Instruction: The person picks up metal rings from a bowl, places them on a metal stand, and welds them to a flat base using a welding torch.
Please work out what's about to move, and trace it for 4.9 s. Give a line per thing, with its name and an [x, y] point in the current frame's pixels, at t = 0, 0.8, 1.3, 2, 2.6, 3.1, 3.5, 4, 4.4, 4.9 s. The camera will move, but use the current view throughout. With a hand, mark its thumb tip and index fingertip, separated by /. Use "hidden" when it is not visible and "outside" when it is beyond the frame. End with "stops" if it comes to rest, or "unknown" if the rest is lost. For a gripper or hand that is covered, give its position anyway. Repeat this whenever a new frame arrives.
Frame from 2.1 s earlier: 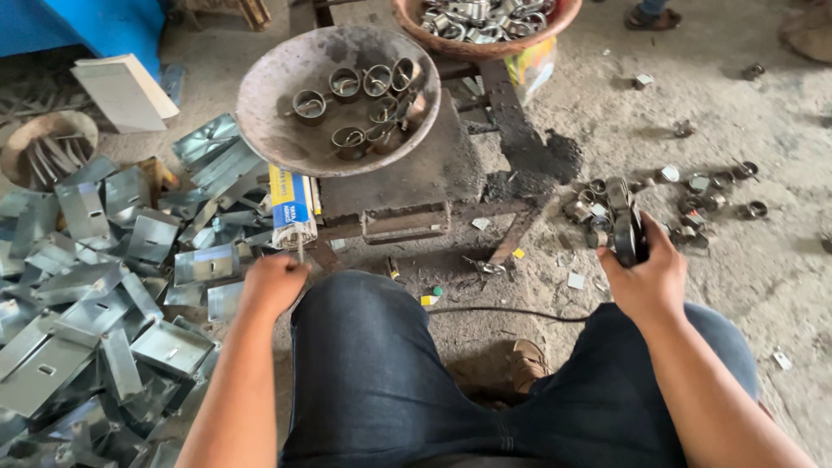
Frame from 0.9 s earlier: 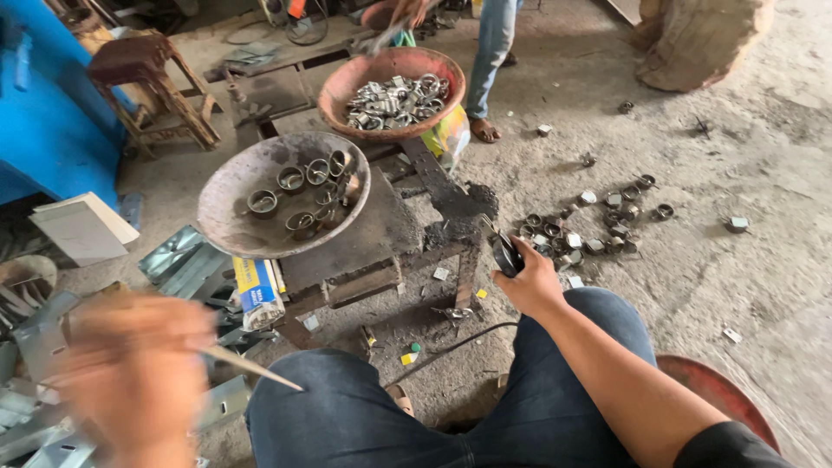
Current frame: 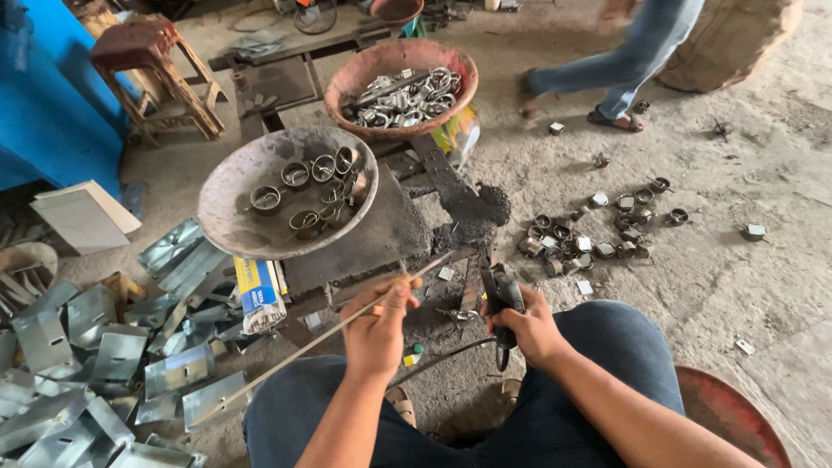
black electrode holder: [503, 302] [495, 301] [516, 308] [466, 321] [606, 260] [577, 253] [579, 252] [590, 248] [591, 244] [596, 239]
welding rod: [325, 337] [357, 341] [391, 296] [397, 237] [485, 229] [533, 224] [531, 229] [550, 225] [556, 220] hidden
metal ring with pin: [265, 199] [265, 199] [265, 199] [265, 199] [250, 198] [260, 203] [307, 166] [403, 210] [402, 209] [395, 208]
left hand: [402, 289]/[412, 285] [445, 290]/[450, 284] [375, 308]/[361, 291] [340, 228]/[327, 234] [248, 197]/[225, 206] [249, 212]/[247, 223] [294, 188]/[285, 187] [393, 224]/[385, 221] [381, 228]/[383, 219] [376, 225]/[376, 212]
right hand: [498, 318]/[491, 300] [494, 326]/[486, 313] [511, 320]/[500, 288] [467, 330]/[455, 307] [606, 230]/[608, 239] [556, 244]/[577, 239] [554, 247]/[576, 242] [564, 249]/[588, 240] [566, 242]/[588, 235] [567, 244]/[593, 233]

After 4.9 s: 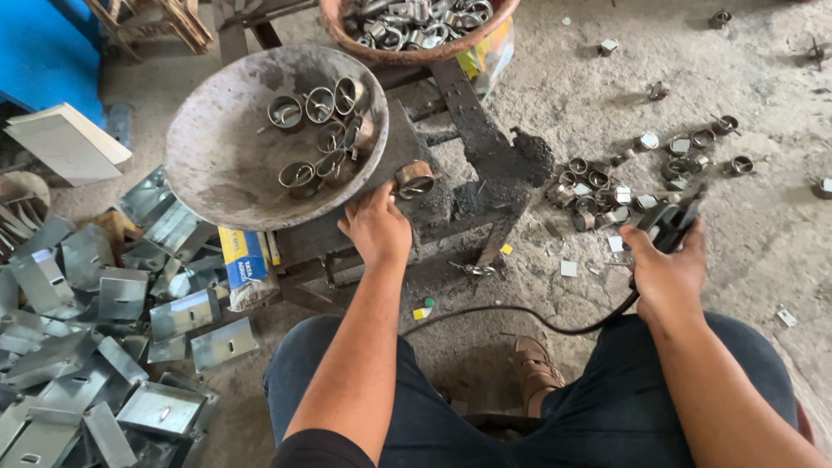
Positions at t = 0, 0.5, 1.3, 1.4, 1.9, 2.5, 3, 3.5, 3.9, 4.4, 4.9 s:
black electrode holder: [671, 226] [635, 210] [674, 234] [672, 242] [662, 254] [682, 240] [636, 276] [642, 265] [661, 258] [655, 252] [657, 250]
welding rod: hidden hidden [563, 154] [565, 160] [554, 174] [571, 162] [535, 190] [537, 191] [565, 186] [554, 180] [556, 179]
right hand: [630, 232]/[666, 218] [602, 237]/[661, 201] [629, 269]/[697, 214] [620, 283]/[700, 209] [610, 297]/[689, 220] [653, 250]/[669, 230] [589, 315]/[669, 246] [597, 312]/[676, 241] [615, 307]/[682, 230] [609, 301]/[677, 225] [609, 298]/[671, 219]

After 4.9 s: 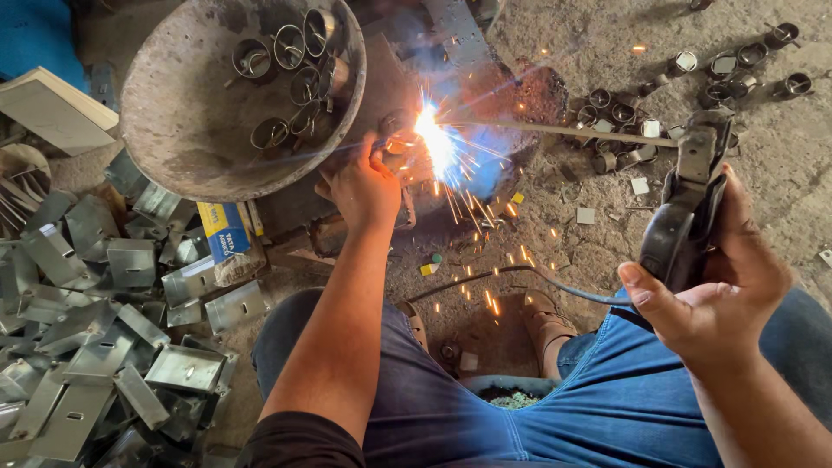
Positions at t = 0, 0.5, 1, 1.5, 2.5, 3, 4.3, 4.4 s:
black electrode holder: [686, 208] [692, 207] [672, 199] [740, 188] [693, 141] [668, 180] [623, 133] [622, 133]
welding rod: [559, 130] [560, 120] [557, 127] [612, 68] hidden hidden [513, 57] [502, 61]
metal ring with pin: [399, 130] [399, 129] [394, 128] [395, 127] [505, 129] hidden hidden hidden
metal ring with pin: [251, 58] [251, 58] [251, 58] [251, 58] [251, 58] [235, 100] [236, 121] [243, 111]
left hand: [377, 158]/[373, 139] [374, 157]/[372, 137] [371, 157]/[368, 136] [372, 158]/[368, 137] [487, 121]/[501, 103] [228, 86]/[219, 98] [234, 142]/[221, 135] [246, 136]/[229, 129]
right hand: [625, 270]/[705, 167] [624, 261]/[692, 185] [616, 261]/[697, 160] [659, 226]/[701, 189] [703, 114]/[705, 102] [675, 155]/[686, 129] [584, 158]/[609, 118] [587, 154]/[609, 112]

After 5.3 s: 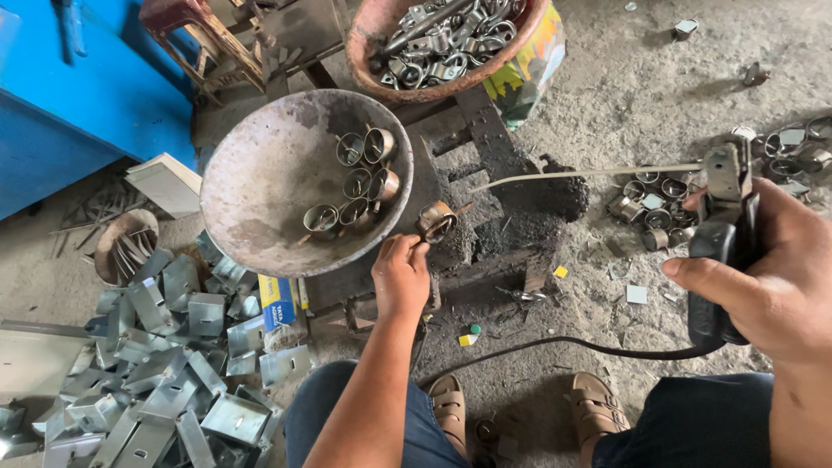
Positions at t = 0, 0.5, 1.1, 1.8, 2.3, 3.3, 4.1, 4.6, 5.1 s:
black electrode holder: [719, 241] [699, 250] [688, 255] [687, 253] [701, 249] [697, 251] [683, 255] [691, 254] [682, 257]
welding rod: [585, 173] [567, 184] [565, 192] [569, 193] [582, 182] [573, 184] [565, 194] [572, 189] [567, 195]
left hand: [423, 245]/[417, 241] [412, 242]/[406, 235] stops
right hand: [673, 263]/[697, 215] [654, 283]/[679, 223] [648, 290]/[672, 232] [649, 288]/[668, 235] [656, 284]/[685, 229] [655, 282]/[680, 247] [644, 293]/[670, 238] [648, 288]/[675, 234] [641, 293]/[664, 242]

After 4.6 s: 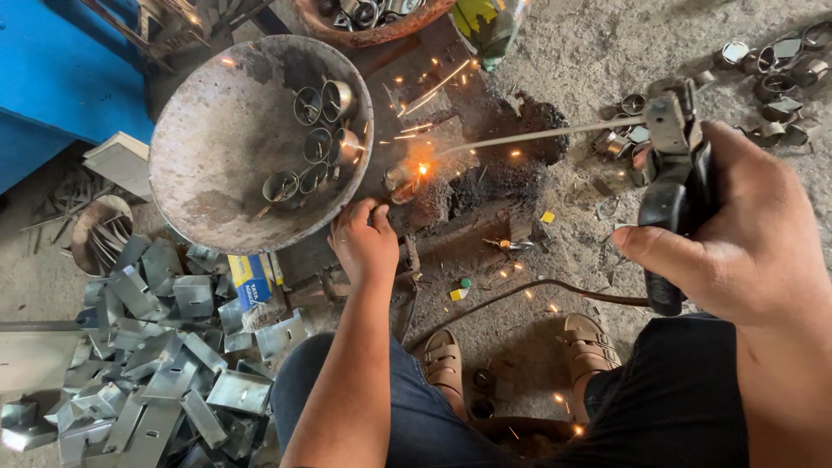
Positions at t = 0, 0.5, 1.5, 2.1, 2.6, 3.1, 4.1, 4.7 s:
black electrode holder: [672, 192] [662, 197] [791, 171] [752, 202] [736, 215] [736, 217] [681, 196] [648, 214]
welding rod: [541, 134] [536, 141] [753, 7] hidden hidden hidden [543, 132] [513, 155]
metal ring with pin: [404, 181] [404, 183] [423, 195] [647, 162] [647, 162] [647, 162] [647, 162] hidden
metal ring with pin: [337, 100] [337, 100] [337, 100] [337, 100] [337, 100] [342, 108] [399, 200] [395, 190]
left hand: [382, 207]/[376, 205] [383, 208]/[377, 205] [403, 211]/[397, 211] [439, 151]/[435, 139] [314, 120]/[331, 86] [320, 102]/[334, 92] [391, 214]/[382, 210] [372, 215]/[370, 201]
right hand: [627, 234]/[655, 171] [619, 240]/[643, 182] [730, 176]/[783, 124] unknown

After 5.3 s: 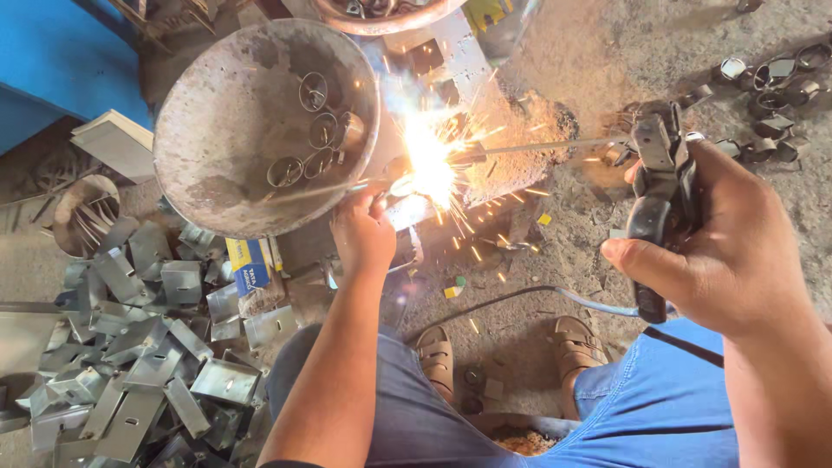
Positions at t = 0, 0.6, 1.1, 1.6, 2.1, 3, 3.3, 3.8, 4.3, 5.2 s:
black electrode holder: [657, 205] [657, 203] [661, 203] [654, 203] [650, 205] [737, 241] [730, 226] [733, 228] [737, 195] [654, 208]
welding rod: [539, 146] [539, 143] [538, 140] [545, 143] [536, 147] hidden hidden hidden hidden [519, 148]
metal ring with pin: [404, 175] [404, 175] [410, 173] [407, 172] [408, 175] [418, 235] [538, 125] [775, 47] stops
metal ring with pin: [350, 131] [350, 131] [350, 131] [350, 131] [350, 131] [350, 131] [350, 131] [340, 154] [376, 173] [402, 190]
left hand: [382, 204]/[379, 189] [382, 200]/[380, 187] [382, 199]/[377, 186] [382, 202]/[382, 186] [381, 202]/[383, 189] [420, 196]/[419, 197] [477, 164]/[469, 130] [338, 184]/[331, 157] [353, 201]/[351, 185] [368, 208]/[371, 187]
right hand: [617, 246]/[645, 192] [615, 244]/[642, 186] [615, 241]/[651, 185] [615, 246]/[633, 184] [609, 248]/[636, 186] [732, 209]/[752, 189] [757, 212]/[753, 212] [785, 207]/[766, 214] [703, 194]/[740, 144] [608, 250]/[637, 184]

